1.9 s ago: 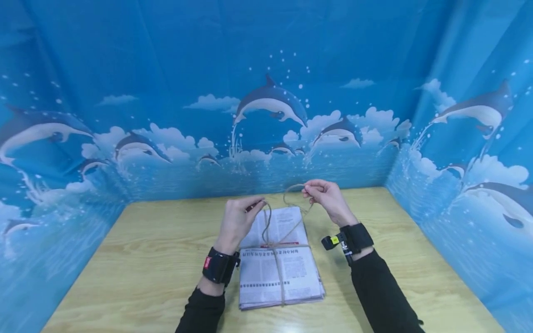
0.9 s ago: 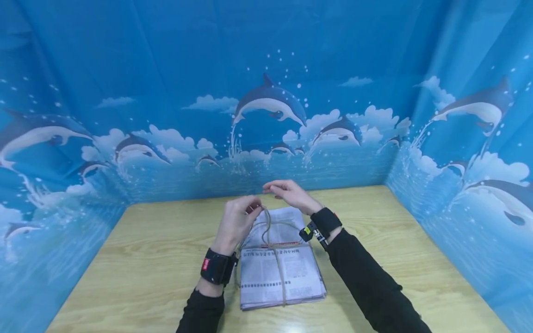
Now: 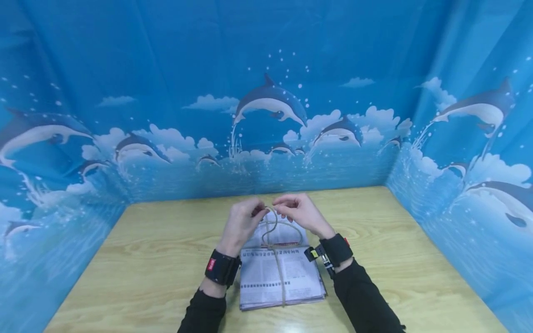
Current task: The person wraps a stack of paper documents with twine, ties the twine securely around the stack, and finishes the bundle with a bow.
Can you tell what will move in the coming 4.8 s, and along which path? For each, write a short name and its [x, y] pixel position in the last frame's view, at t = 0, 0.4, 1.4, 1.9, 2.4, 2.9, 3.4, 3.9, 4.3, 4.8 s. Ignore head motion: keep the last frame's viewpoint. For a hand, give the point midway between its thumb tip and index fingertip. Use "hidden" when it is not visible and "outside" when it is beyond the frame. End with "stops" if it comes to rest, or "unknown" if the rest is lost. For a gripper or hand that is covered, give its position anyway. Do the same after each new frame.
left hand: [266, 211] [267, 211] [247, 232] [241, 245] [238, 223] [255, 230] [284, 251] [287, 237] [286, 230] [299, 261]
right hand: [273, 205] [270, 207] [282, 198] [284, 197] [286, 195] [285, 197] [285, 199] stops

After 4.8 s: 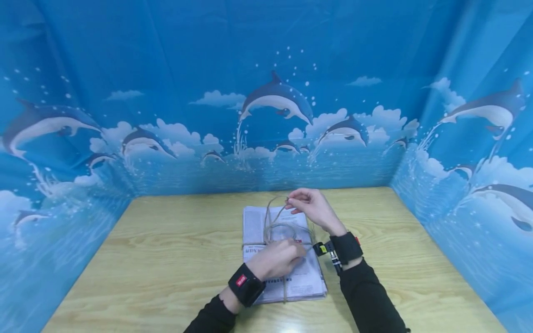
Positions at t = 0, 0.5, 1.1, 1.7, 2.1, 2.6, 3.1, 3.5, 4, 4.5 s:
left hand: [301, 259] [276, 215] [270, 204] [266, 204] [268, 205] [267, 206] [271, 208] stops
right hand: [287, 200] [286, 201] [280, 206] [285, 219] [278, 258] [298, 251] [278, 251] [275, 239] [281, 244] [285, 252]

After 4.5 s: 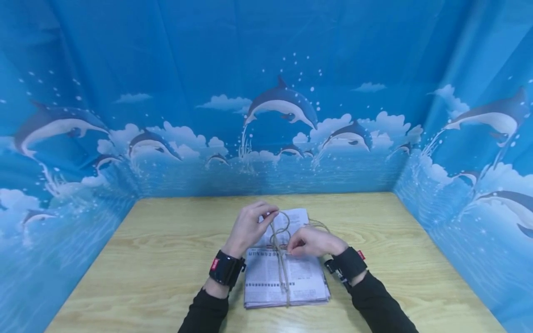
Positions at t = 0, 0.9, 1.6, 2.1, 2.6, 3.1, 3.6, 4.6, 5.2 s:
left hand: [277, 213] [278, 213] [278, 213] [279, 213] [279, 215] [275, 224] [279, 235] [276, 250] [277, 248]
right hand: [289, 255] [283, 240] [285, 240] [284, 235] [285, 233] [286, 236] [287, 238] [289, 241] [285, 244]

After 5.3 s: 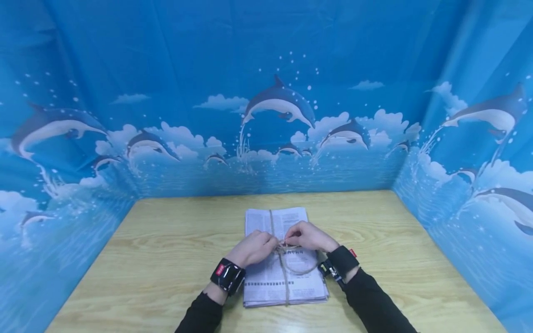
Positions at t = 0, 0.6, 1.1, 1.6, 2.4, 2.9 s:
left hand: [275, 248] [276, 261] [269, 260] [267, 259] [272, 253] [268, 254]
right hand: [284, 243] [286, 242] [298, 233] [304, 231] [293, 242] [298, 239]

